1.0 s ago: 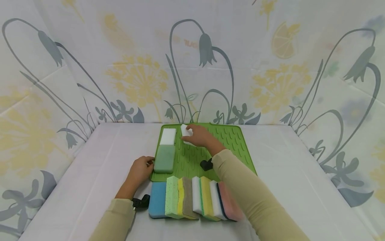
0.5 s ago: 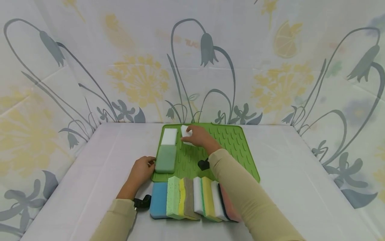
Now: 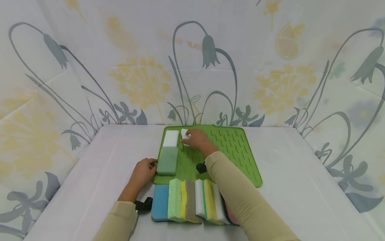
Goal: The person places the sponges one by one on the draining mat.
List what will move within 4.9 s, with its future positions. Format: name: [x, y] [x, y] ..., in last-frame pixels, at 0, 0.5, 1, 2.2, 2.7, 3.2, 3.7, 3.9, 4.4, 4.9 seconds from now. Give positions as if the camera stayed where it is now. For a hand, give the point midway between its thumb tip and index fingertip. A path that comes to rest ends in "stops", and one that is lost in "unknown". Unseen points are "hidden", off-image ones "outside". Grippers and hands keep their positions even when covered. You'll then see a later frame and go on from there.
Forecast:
right hand: [185, 137] [186, 141] [188, 144] [188, 138] [190, 140] [197, 145] [205, 153] [209, 156] [220, 164] [229, 177]

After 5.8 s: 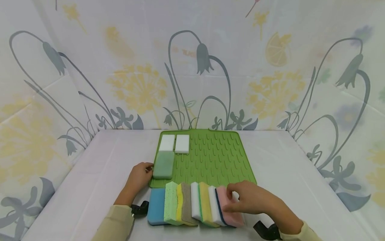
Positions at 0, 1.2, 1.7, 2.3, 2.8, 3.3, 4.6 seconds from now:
pink sponge with dark scouring pad: [229, 206] [229, 204] [229, 199] [225, 190] [221, 183] [215, 177] [192, 163]
right hand: [228, 204] [228, 199] [228, 193] [223, 185] [220, 179] [212, 172] [190, 159]

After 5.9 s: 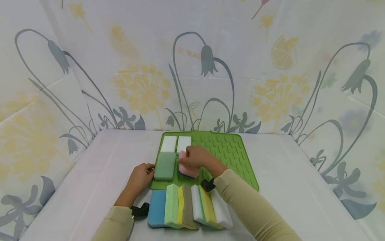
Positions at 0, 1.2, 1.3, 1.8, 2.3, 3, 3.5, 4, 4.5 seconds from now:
right hand: [185, 160] [186, 163] [186, 163] [187, 161] [189, 161] [195, 167] [201, 173] [208, 179] [209, 187]

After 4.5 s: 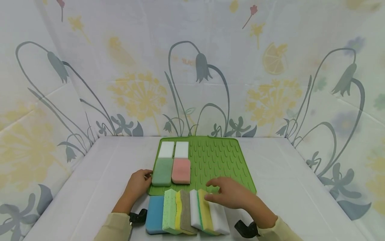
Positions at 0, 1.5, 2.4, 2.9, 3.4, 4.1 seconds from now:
white sponge: [218, 214] [223, 214] [220, 209] [217, 196] [213, 183] [208, 169]
right hand: [206, 191] [213, 199] [212, 196] [210, 184] [207, 172] [201, 159]

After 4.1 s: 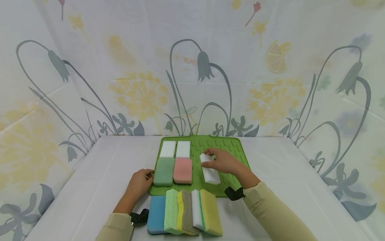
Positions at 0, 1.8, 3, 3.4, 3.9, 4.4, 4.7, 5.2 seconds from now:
white sponge: [210, 169] [203, 149] [198, 150] stops
right hand: [203, 159] [199, 141] [197, 145] [197, 145] [197, 144] [196, 148] [196, 153] [198, 163]

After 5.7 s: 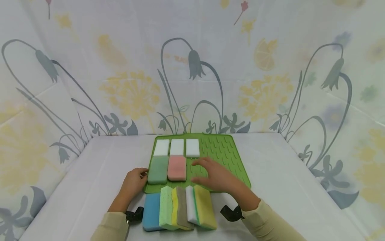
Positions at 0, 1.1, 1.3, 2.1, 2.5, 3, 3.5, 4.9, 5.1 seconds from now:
yellow sponge with green scouring pad: [205, 207] [205, 207] [205, 206] [205, 206] [207, 200] [208, 187] [207, 175] [196, 168] [196, 168]
right hand: [193, 172] [200, 205] [199, 210] [201, 215] [203, 210] [204, 195] [203, 183] [191, 172] [190, 172]

